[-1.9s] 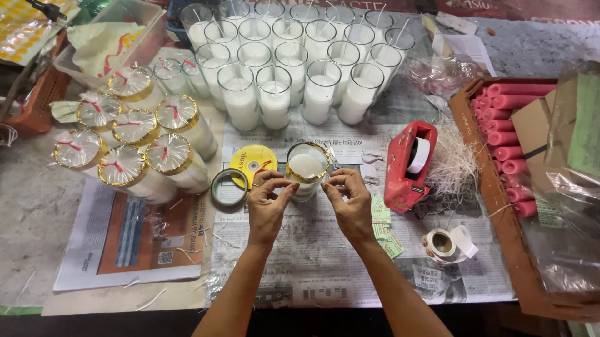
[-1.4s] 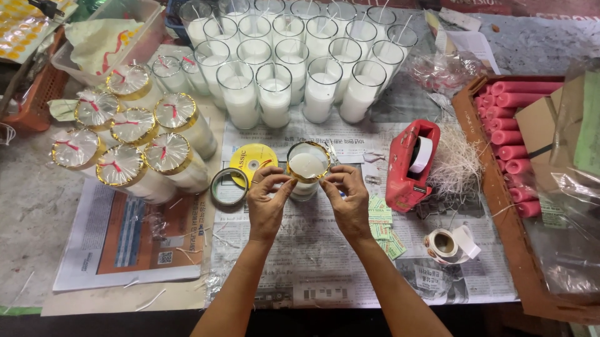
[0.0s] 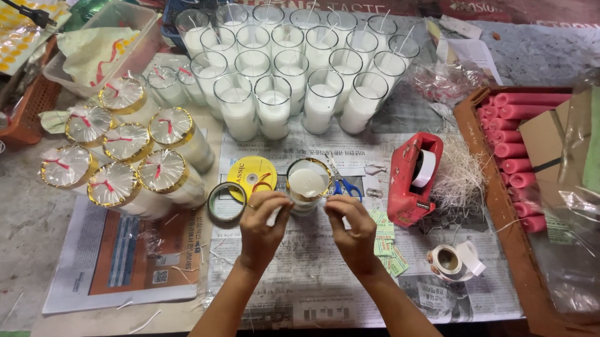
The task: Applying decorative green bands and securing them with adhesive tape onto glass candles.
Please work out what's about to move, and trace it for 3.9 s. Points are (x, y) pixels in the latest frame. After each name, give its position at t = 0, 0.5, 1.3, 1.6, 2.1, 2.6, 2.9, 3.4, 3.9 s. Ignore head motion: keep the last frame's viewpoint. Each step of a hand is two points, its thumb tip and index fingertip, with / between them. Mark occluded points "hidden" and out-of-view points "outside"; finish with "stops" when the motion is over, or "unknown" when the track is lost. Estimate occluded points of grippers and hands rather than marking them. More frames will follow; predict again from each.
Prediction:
strip of clear tape: hidden hidden hidden hidden hidden (417, 223) (412, 220) (403, 227) (355, 224)
left hand: (293, 203)/(290, 202) (305, 195)/(309, 195) (316, 200)/(308, 197) (331, 189)/(325, 185) (306, 209)/(299, 193) (287, 214)/(285, 202) (285, 219)/(282, 206) (301, 216)/(278, 166) (331, 204)/(288, 160)
right hand: (325, 207)/(325, 204) (315, 200)/(312, 195) (340, 193)/(335, 176) (452, 185)/(453, 178) (427, 192)/(427, 192) (417, 228)/(419, 225) (410, 226)/(412, 223) (413, 236)/(410, 238) (365, 234)/(361, 239)

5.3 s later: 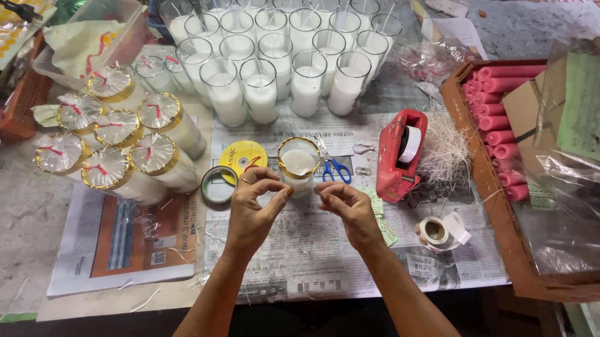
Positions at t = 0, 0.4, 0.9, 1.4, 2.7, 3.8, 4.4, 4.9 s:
strip of clear tape: (304, 190) (297, 181) (294, 178) (296, 172) (299, 172) hidden hidden hidden
left hand: (291, 190)/(289, 190) (281, 178)/(277, 176) (280, 173)/(276, 172) (282, 167)/(280, 165) (291, 175)/(292, 168) (281, 188)/(292, 158) (274, 187)/(271, 161) (256, 192)/(253, 176)
right hand: (325, 195)/(321, 192) (314, 181)/(316, 182) (311, 180)/(312, 181) (312, 174)/(314, 173) (308, 180)/(304, 175) (329, 198)/(323, 173) (532, 227)/(534, 222) (567, 241)/(570, 233)

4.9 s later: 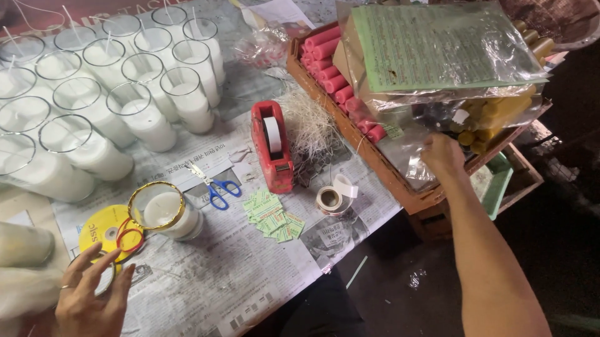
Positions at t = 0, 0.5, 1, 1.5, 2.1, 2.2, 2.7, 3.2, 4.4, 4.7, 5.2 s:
clear plastic wrapper: (417, 157) (461, 154) (286, 181) (199, 235) (171, 277) (153, 283) (159, 316) (166, 295) (152, 303) (191, 285) (157, 288)
left hand: (129, 264)/(114, 250) (138, 265)/(127, 250) (255, 274)/(221, 249) (164, 256)/(169, 262) (146, 304)/(144, 325) (173, 299)/(171, 315) (193, 306)/(209, 311) (174, 274)/(147, 302) (120, 283)/(119, 295) (196, 308)/(203, 300) (127, 304)/(128, 289)
right hand: (423, 155)/(423, 147) (491, 154)/(483, 155) (296, 174)/(295, 180) (244, 192)/(246, 201) (199, 281)/(185, 232) (183, 299)/(167, 260) (181, 287)/(183, 274) (183, 306)/(181, 312) outside/(190, 327) (207, 250)/(198, 228) (156, 247)/(130, 190)

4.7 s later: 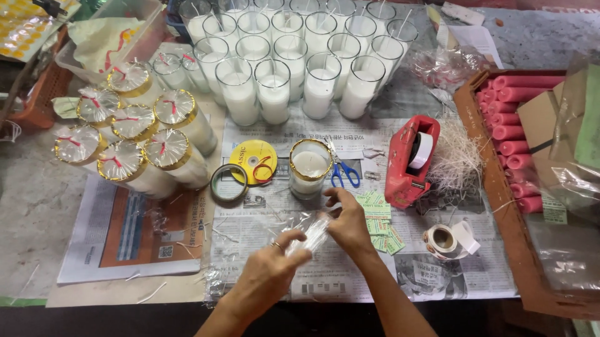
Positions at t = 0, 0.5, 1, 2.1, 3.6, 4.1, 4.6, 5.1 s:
white glass candle with gold rim band: (308, 168) (304, 168) (344, 172) (308, 182) (304, 186) stops
clear plastic wrapper: (298, 234) (274, 220) (285, 205) (286, 199) (299, 163) (303, 153) (303, 157) (306, 146)
left hand: (297, 254)/(306, 252) (252, 219)/(255, 208) (279, 217)/(277, 197) (290, 205)/(286, 169) (268, 140)/(263, 122) (259, 127)/(269, 105) (269, 152)/(273, 150) (316, 170)/(311, 168)
right hand: (320, 215)/(321, 193) (287, 189)/(293, 136) (363, 170)/(392, 148) (290, 195)/(309, 151) (333, 143)/(343, 131) (347, 134)/(343, 119) (334, 156)/(337, 161) (318, 106)/(315, 110)

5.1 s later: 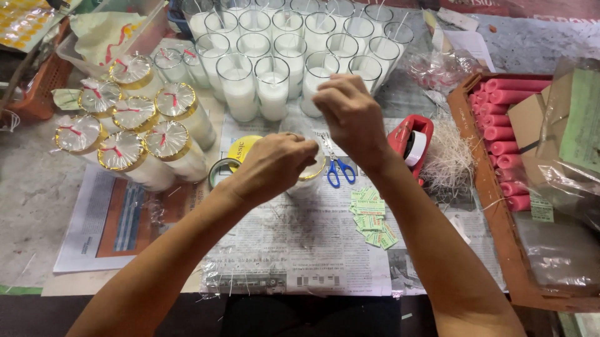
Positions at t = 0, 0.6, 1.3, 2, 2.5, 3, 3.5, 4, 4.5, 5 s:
white glass candle with gold rim band: (307, 175) (307, 185) (303, 181) (301, 196) (301, 197) (302, 193) stops
clear plastic wrapper: (305, 139) (304, 173) (293, 164) (276, 196) (275, 197) (274, 194) (273, 195) (273, 195) (289, 195) (294, 192)
left hand: (314, 162)/(309, 161) (338, 148)/(327, 152) (282, 111)/(286, 137) (245, 200)/(246, 191) (229, 186)/(233, 192) (228, 184)/(214, 175) (224, 180)/(210, 171) (212, 179)/(197, 171) (287, 190)/(281, 191) (284, 202)/(280, 184)
right hand: (317, 100)/(315, 104) (373, 200)/(372, 196) (351, 194)/(344, 195) (357, 191)/(353, 192) (358, 191)/(357, 190) (361, 184)/(362, 185) (351, 188)/(352, 188) (354, 192)/(355, 191) (355, 193)/(353, 190) (331, 201)/(330, 183)

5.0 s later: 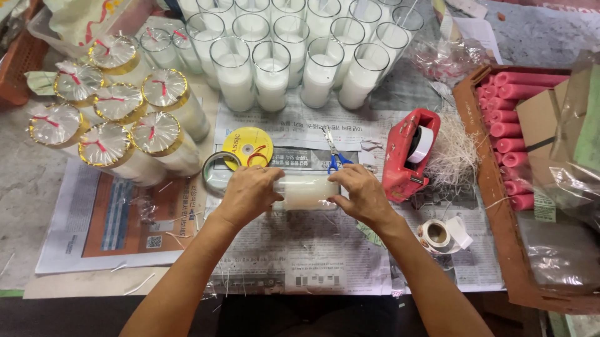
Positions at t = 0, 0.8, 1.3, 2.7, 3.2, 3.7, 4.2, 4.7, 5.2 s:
left hand: (281, 200)/(278, 181) (277, 192)/(274, 190) (277, 187)/(273, 194) (274, 188)/(266, 193) (273, 197)/(291, 191) (275, 213)/(288, 188) (271, 203)/(284, 175) stops
right hand: (331, 199)/(330, 181) (331, 202)/(331, 180) (335, 192)/(334, 190) (335, 192)/(339, 191) (337, 192)/(341, 191) (347, 190)/(351, 196) (414, 173)/(408, 172) (422, 174)/(421, 172) (408, 192)/(409, 194)

